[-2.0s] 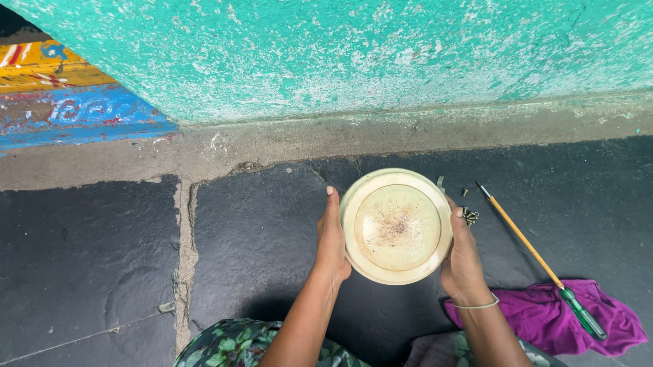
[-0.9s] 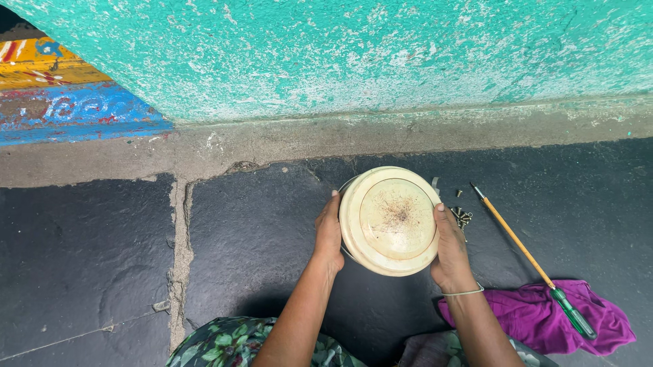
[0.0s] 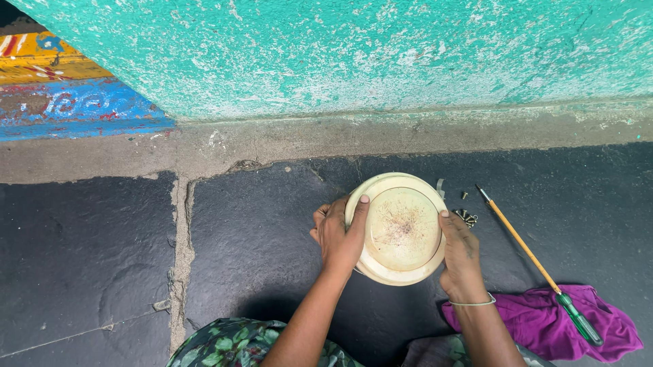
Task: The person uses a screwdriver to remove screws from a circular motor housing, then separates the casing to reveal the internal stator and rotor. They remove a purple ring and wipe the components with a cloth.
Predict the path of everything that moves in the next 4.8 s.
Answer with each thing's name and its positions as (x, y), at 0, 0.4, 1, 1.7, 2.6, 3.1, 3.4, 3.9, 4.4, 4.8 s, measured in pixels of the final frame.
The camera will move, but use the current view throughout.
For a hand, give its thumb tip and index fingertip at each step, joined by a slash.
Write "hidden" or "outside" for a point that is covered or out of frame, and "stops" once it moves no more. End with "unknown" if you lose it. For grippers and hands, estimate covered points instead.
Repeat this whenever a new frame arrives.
cream motor housing half with copper stator: (398, 229) (394, 236) (403, 237) (378, 211) (488, 205) (464, 206) (413, 213) (391, 203) stops
round metal motor cover: (355, 267) (355, 267) (355, 267) hidden (374, 224) (326, 182) (304, 173) stops
purple rotor ring: hidden (349, 191) (349, 191) hidden (374, 223) (330, 181) (308, 171) stops
left hand: (366, 200)/(357, 200) (360, 202)/(356, 199) (326, 189)/(355, 187) (325, 204)/(337, 181) (338, 194)/(344, 203) (285, 176)/(290, 188) (259, 171)/(263, 181) (241, 182)/(256, 172) (241, 187)/(258, 169) (247, 187)/(266, 171)
right hand: (445, 214)/(434, 212) (440, 216)/(433, 220) (420, 269)/(446, 238) (422, 260)/(444, 196) (557, 217)/(523, 196) (527, 217)/(498, 203) (467, 215)/(445, 211) (431, 210)/(425, 208) (422, 208)/(442, 199) (497, 208)/(506, 202)

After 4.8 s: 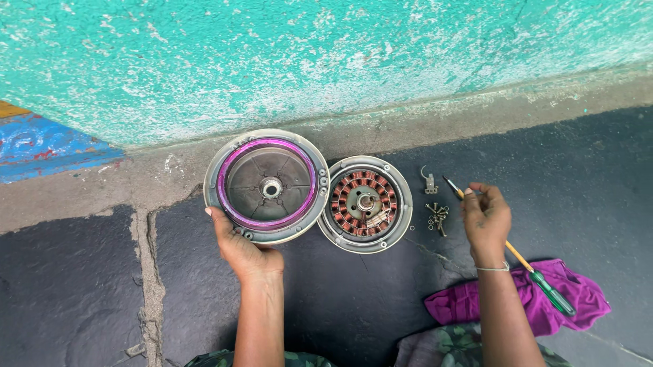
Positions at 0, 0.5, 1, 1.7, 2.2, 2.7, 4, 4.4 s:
cream motor housing half with copper stator: (364, 204) (364, 204) (364, 204) (363, 198) (364, 202) (414, 186) stops
round metal motor cover: (267, 187) (273, 185) (271, 181) (271, 181) (283, 183) (290, 179) (357, 198) (337, 202)
purple rotor ring: (266, 185) (272, 182) (271, 179) (271, 178) (284, 180) (291, 176) (370, 197) (362, 221)
screwdriver with green handle: (514, 253) (514, 253) (523, 240) (524, 233) stops
small forked metal bracket: (428, 180) (426, 179) (459, 171) (472, 173) stops
left hand: (208, 212)/(227, 191) (215, 210)/(233, 194) (215, 208)/(234, 193) (217, 208)/(235, 194) (234, 201)/(247, 201) (244, 197)/(257, 189) (370, 207)/(350, 187) (335, 193)/(329, 182)
right hand: (461, 190)/(469, 182) (408, 215)/(420, 182) (453, 185)/(458, 181) (400, 224)/(398, 216) (401, 218)/(396, 209) (446, 213)/(442, 202) (357, 251)/(346, 231) (367, 238)/(358, 230)

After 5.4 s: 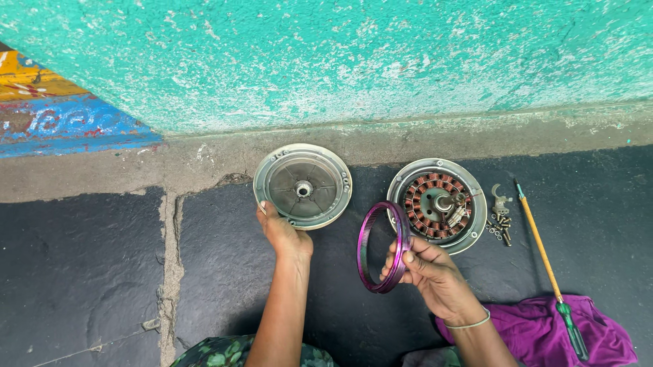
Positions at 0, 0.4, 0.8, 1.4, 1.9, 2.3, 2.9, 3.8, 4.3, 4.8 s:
cream motor housing half with copper stator: (437, 206) (437, 206) (437, 206) (437, 206) (437, 207) (436, 206) (432, 175) stops
round metal motor cover: (303, 188) (314, 183) stops
purple rotor ring: (384, 247) (385, 248) (384, 252) (396, 247) (394, 246) (391, 245) (397, 246) stops
pile of small screws and washers: (500, 228) (500, 228) (500, 228) (500, 228) (500, 228) (500, 228) (500, 228) (500, 228) (504, 211) (501, 210)
left hand: (264, 204)/(266, 193) (296, 208)/(272, 204) (326, 191)/(290, 180) (396, 220)/(370, 247) (391, 217)/(364, 247) (389, 218)/(360, 249) (395, 222)/(371, 246) (397, 223)/(373, 251) (396, 224)/(373, 255) (394, 220)/(368, 249)
right hand: (406, 252)/(391, 248) (404, 252)/(389, 248) (398, 255)/(382, 253) (450, 238)/(457, 234) (469, 243)/(465, 236) (447, 248)/(454, 232) (440, 218)/(444, 200) (493, 239)/(535, 222) (486, 218)/(516, 213) (534, 251)/(562, 237)

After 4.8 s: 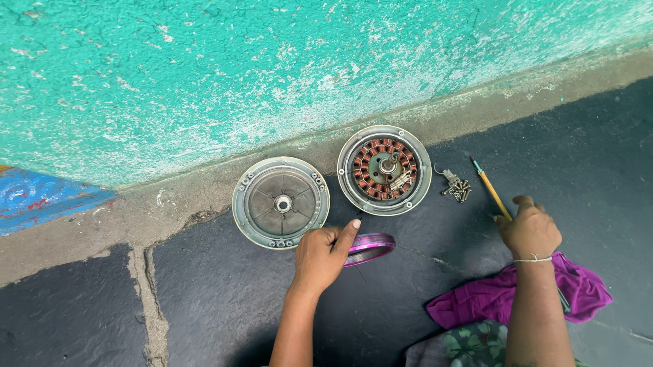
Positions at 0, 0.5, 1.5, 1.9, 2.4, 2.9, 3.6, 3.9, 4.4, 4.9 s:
purple rotor ring: (366, 249) (362, 253) (363, 247) (391, 266) (400, 257) (393, 259) (383, 261) (393, 254) (385, 257) (388, 252)
screwdriver with green handle: (515, 229) (579, 232) (565, 249) stops
purple cloth: (500, 295) (500, 295) (431, 269) (425, 256) (402, 258) (410, 251) (411, 246) (401, 263) (395, 254) (413, 241)
left hand: (357, 223)/(340, 257) (366, 238)/(356, 246) (366, 245)/(361, 251) (387, 254)/(384, 274) (386, 253)/(388, 274) (382, 258)/(380, 272) (384, 256)/(380, 281) (371, 249)/(376, 276) (378, 245)/(378, 269) (378, 248)/(381, 267)
right hand: (497, 220)/(517, 200) (563, 221)/(560, 209) (433, 251)/(439, 225) (398, 255)/(393, 239) (428, 215)/(420, 223) (385, 266)/(388, 250) (391, 258)/(391, 251) (422, 213)/(410, 231) (415, 226)/(401, 226) (392, 258)/(395, 248)

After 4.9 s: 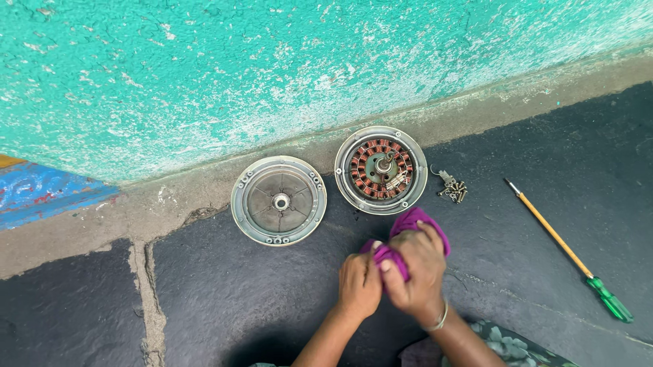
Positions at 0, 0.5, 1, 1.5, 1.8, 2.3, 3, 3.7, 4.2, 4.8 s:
purple rotor ring: (388, 250) (392, 245) (389, 247) (387, 250) (386, 249) (385, 248) (389, 245) (391, 248) (393, 243) (395, 237)
purple cloth: (410, 236) (400, 250) (404, 237) (401, 251) (398, 236) (398, 252) (395, 251) (403, 253) (408, 231) (389, 246)
left hand: (378, 246)/(381, 266) (369, 236)/(375, 265) (370, 240)/(372, 264) (374, 240)/(374, 262) (374, 243)/(372, 265) (375, 243)/(374, 261) (385, 252)/(368, 269) (392, 259)/(374, 270) (385, 254)/(382, 265) (379, 239)/(375, 265)
right hand: (391, 255)/(394, 246) (431, 209)/(411, 223) (383, 250)/(388, 236) (404, 228)/(402, 229) (386, 247)/(389, 236) (408, 229)/(406, 228) (421, 215)/(408, 224) (430, 209)/(415, 225) (398, 227)/(396, 230) (422, 226)/(413, 222)

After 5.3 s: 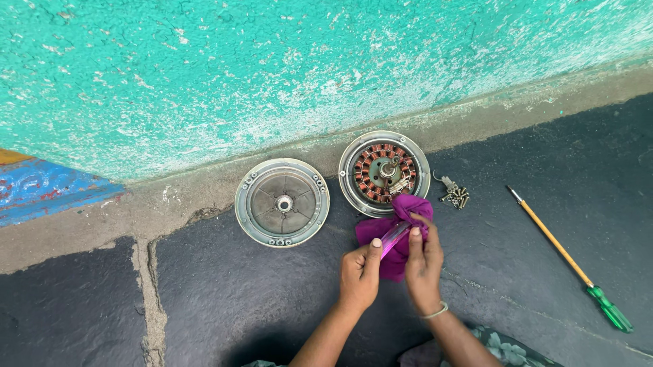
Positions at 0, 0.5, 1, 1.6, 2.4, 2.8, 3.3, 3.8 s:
purple rotor ring: (394, 238) (396, 240) (379, 253) (323, 228) (322, 229) (357, 240) (380, 235) (387, 240)
purple cloth: (394, 240) (394, 241) (430, 268) (406, 275) (404, 275) (411, 269) (410, 270) (404, 276)
left hand: (378, 242)/(383, 265) (379, 241)/(382, 267) (354, 235)/(355, 264) (279, 217)/(298, 246) (282, 218)/(301, 246) (320, 225)/(331, 257) (357, 236)/(364, 264) (369, 240)/(372, 270)
right hand: (414, 229)/(410, 217) (415, 227)/(410, 212) (462, 223)/(442, 220) (437, 242)/(437, 246) (435, 295)/(445, 291) (441, 241)/(442, 216) (378, 265)/(381, 244) (394, 257)/(396, 251)

